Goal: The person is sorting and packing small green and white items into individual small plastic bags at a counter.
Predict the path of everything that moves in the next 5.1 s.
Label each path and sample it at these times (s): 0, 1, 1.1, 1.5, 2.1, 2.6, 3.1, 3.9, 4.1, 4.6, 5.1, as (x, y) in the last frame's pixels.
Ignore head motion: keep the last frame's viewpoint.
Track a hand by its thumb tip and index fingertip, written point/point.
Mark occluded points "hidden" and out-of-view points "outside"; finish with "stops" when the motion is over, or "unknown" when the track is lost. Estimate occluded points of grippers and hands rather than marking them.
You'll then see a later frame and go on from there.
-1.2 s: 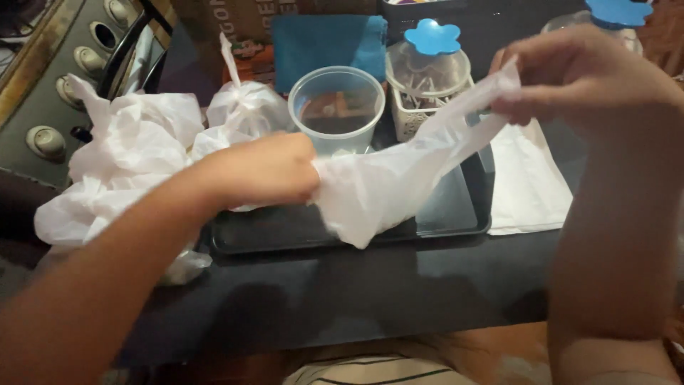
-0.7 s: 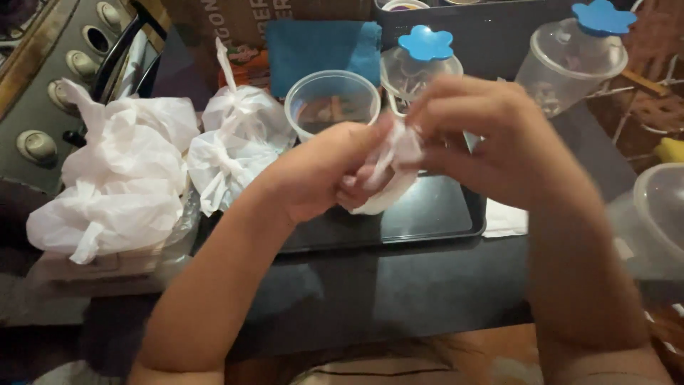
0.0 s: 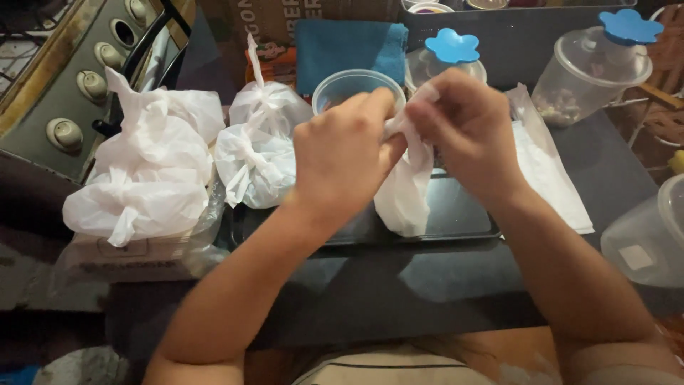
small white plastic bag: (404, 187) (382, 185) (380, 186) (395, 193) (235, 77) (225, 108) (203, 104) stops
empty clear plastic tub: (355, 90) (355, 90) (355, 90) (355, 90) (355, 90) (355, 90) (361, 128) (378, 153) (378, 154) (425, 148) outside
clear lid with blue flower top: (448, 60) (448, 60) (448, 60) (448, 60) (448, 60) (448, 60) (443, 66) (388, 113) (386, 119) (448, 107) outside
left hand: (399, 136)/(383, 126) (359, 138)/(336, 164) (352, 153)/(325, 170) (369, 180)/(369, 175) (187, 63)/(163, 71) (194, 78)/(171, 32) (334, 146)/(326, 131) (346, 167)/(331, 83) (346, 167)/(333, 85) (379, 164)/(379, 65) (393, 178)/(402, 74)
right hand: (412, 102)/(421, 113) (419, 138)/(419, 144) (420, 158)/(417, 161) (422, 172)/(412, 179) (433, 169)/(405, 157) (452, 151)/(433, 140) (440, 86)/(448, 46) (400, 128)/(392, 85) (401, 135)/(393, 95) (442, 174)/(477, 84) outside

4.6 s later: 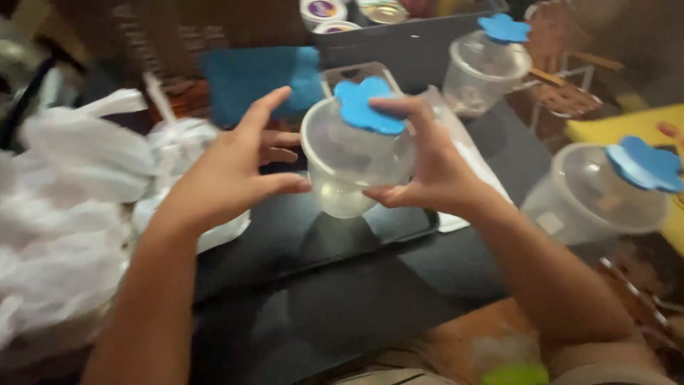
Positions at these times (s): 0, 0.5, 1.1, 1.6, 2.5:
empty clear plastic tub: (351, 167) (606, 87) (535, 126) stops
clear lid with blue flower top: (362, 126) (659, 29) (561, 91) stops
clear candy jar with blue flower lid: (483, 71) (483, 71) (483, 71) (483, 71) (483, 51)
left hand: (307, 192)/(289, 94) (324, 204)/(313, 100) (327, 203)/(320, 109) (322, 205)/(320, 114) (300, 197)/(298, 115)
right hand: (370, 190)/(383, 102) (642, 71)/(683, 32) (576, 124)/(572, 80) (504, 54)/(529, 35) (498, 33)/(506, 1)

